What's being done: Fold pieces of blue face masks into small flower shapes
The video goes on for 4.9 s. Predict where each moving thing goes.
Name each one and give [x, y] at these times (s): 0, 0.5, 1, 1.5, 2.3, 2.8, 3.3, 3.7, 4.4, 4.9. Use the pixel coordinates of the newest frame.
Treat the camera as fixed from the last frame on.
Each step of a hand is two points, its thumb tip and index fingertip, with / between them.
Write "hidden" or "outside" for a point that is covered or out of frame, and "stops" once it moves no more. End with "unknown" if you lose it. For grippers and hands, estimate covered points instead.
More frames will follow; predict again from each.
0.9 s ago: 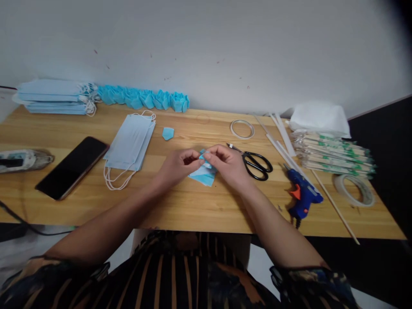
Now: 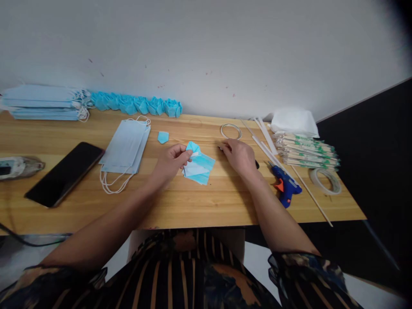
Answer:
right hand: [223, 146]/[222, 146] [223, 148]/[221, 149] [223, 149]/[219, 149] [223, 150]/[222, 152] [224, 148]/[221, 151] [222, 151]/[221, 153] [223, 150]/[224, 154] [224, 150]/[222, 152] [221, 155]/[223, 161] [222, 153]/[223, 158]

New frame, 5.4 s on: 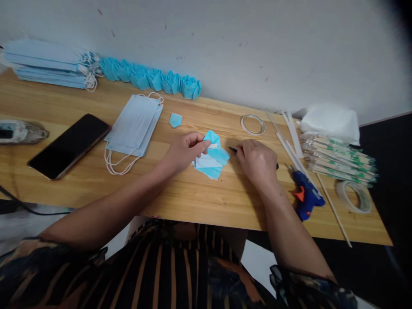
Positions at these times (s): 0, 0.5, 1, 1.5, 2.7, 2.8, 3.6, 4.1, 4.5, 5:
folded blue mask petal: [212, 139] [214, 143] [216, 148] [216, 148] [217, 149] [217, 149] [223, 153] [220, 149] [215, 143] [190, 121]
left hand: [209, 142]/[203, 150] [212, 146]/[207, 154] [212, 149]/[209, 158] [212, 150]/[210, 158] [214, 151]/[211, 157] [214, 152]/[210, 158] [216, 156]/[208, 163] [217, 150]/[211, 154] [209, 139]/[205, 149] [157, 129]/[160, 127]
right hand: [240, 147]/[240, 151] [242, 142]/[236, 143] [225, 150]/[223, 157] [225, 150]/[223, 158] [222, 148]/[223, 159] [218, 151]/[222, 159] [228, 143]/[228, 158] [220, 149]/[224, 154] [213, 147]/[219, 151] [199, 121]/[197, 123]

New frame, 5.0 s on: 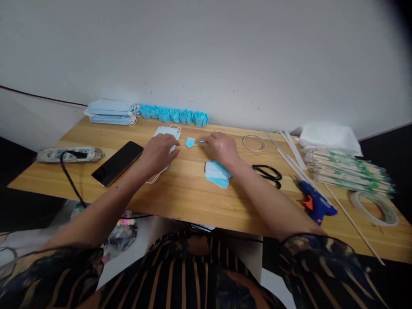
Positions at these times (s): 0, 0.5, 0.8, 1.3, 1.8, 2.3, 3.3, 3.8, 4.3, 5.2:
black scissors: [264, 173] [264, 173] [262, 173] [276, 180] [281, 180] stops
long translucent glue sticks: [295, 167] [295, 167] [295, 167] [295, 167] [295, 167] [295, 167] [308, 170] [398, 140] outside [326, 163]
left hand: [178, 149]/[180, 147] [170, 150]/[171, 149] [182, 157]/[185, 149] [200, 167]/[204, 160] [200, 165]/[204, 163] [200, 164]/[201, 163] stops
right hand: [209, 142]/[207, 144] [244, 139]/[237, 134] [270, 169]/[265, 162] [279, 184]/[279, 175] [247, 155]/[246, 152] [275, 143]/[273, 141] [290, 163]/[292, 158] [372, 141]/[362, 137] outside [324, 167]/[322, 163]

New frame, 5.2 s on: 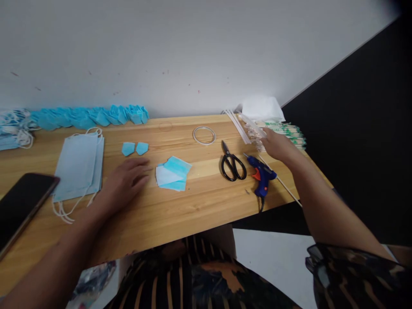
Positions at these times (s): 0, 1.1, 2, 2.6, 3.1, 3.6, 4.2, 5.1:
long translucent glue sticks: [261, 137] [264, 139] [282, 167] [273, 154] [273, 150] [278, 162] [277, 165] hidden
right hand: [262, 138]/[260, 134] [256, 137]/[257, 135] [275, 167]/[275, 167] [262, 152]/[268, 157] [261, 141]/[261, 132] [273, 150]/[274, 143] [273, 154]/[273, 142] [239, 140]/[239, 132]

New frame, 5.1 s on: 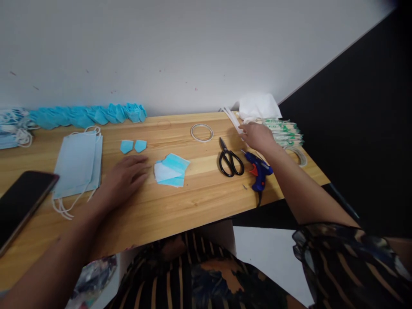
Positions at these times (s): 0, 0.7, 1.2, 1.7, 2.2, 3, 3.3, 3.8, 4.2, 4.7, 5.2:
black scissors: [228, 159] [228, 159] [228, 159] [228, 159] [228, 159] [228, 159] [228, 159] [228, 159] [228, 159] [226, 169] [213, 162]
coil of silver wire: [202, 132] [202, 132] [202, 132] [202, 132] [202, 132] [202, 132] [202, 132] [202, 132] [201, 133] [211, 140] [212, 139]
bunch of white strips: [234, 121] [235, 124] [237, 123] [240, 117] [255, 108] [243, 127] [242, 129] [241, 129] [239, 131] stops
left hand: [147, 173]/[150, 169] [146, 174]/[150, 170] [146, 173]/[150, 169] [146, 173]/[150, 170] [147, 173]/[149, 168] [146, 173]/[150, 168] [147, 173]/[150, 169] [147, 173]/[152, 167] [145, 170]/[151, 163] [158, 178]/[164, 171] unknown
right hand: [237, 137]/[237, 129] [242, 125]/[239, 122] [232, 121]/[237, 117] [233, 117]/[231, 116] [246, 111]/[246, 111] [242, 129]/[244, 126] [237, 132]/[243, 124] [242, 134]/[243, 126] [203, 143]/[200, 137] [211, 146]/[208, 145] [175, 171]/[170, 161]

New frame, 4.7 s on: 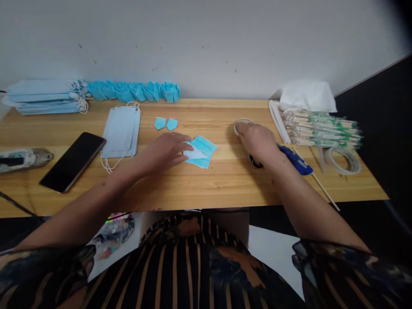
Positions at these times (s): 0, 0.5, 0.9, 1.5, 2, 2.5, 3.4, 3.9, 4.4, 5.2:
black scissors: [256, 160] [255, 142] stops
square blue and white mask piece: [203, 147] [199, 144] [208, 128] [194, 125] [195, 135] [193, 155] [192, 121] [192, 121] [193, 121] [199, 127]
right hand: [243, 134]/[238, 134] [203, 153]/[198, 143] [215, 132]/[206, 126] [209, 111]/[199, 118] [210, 114]/[200, 119] [211, 140]/[195, 142] [205, 126]/[202, 125] [199, 121]/[203, 124] [202, 124]/[205, 126] [196, 127]/[201, 107]

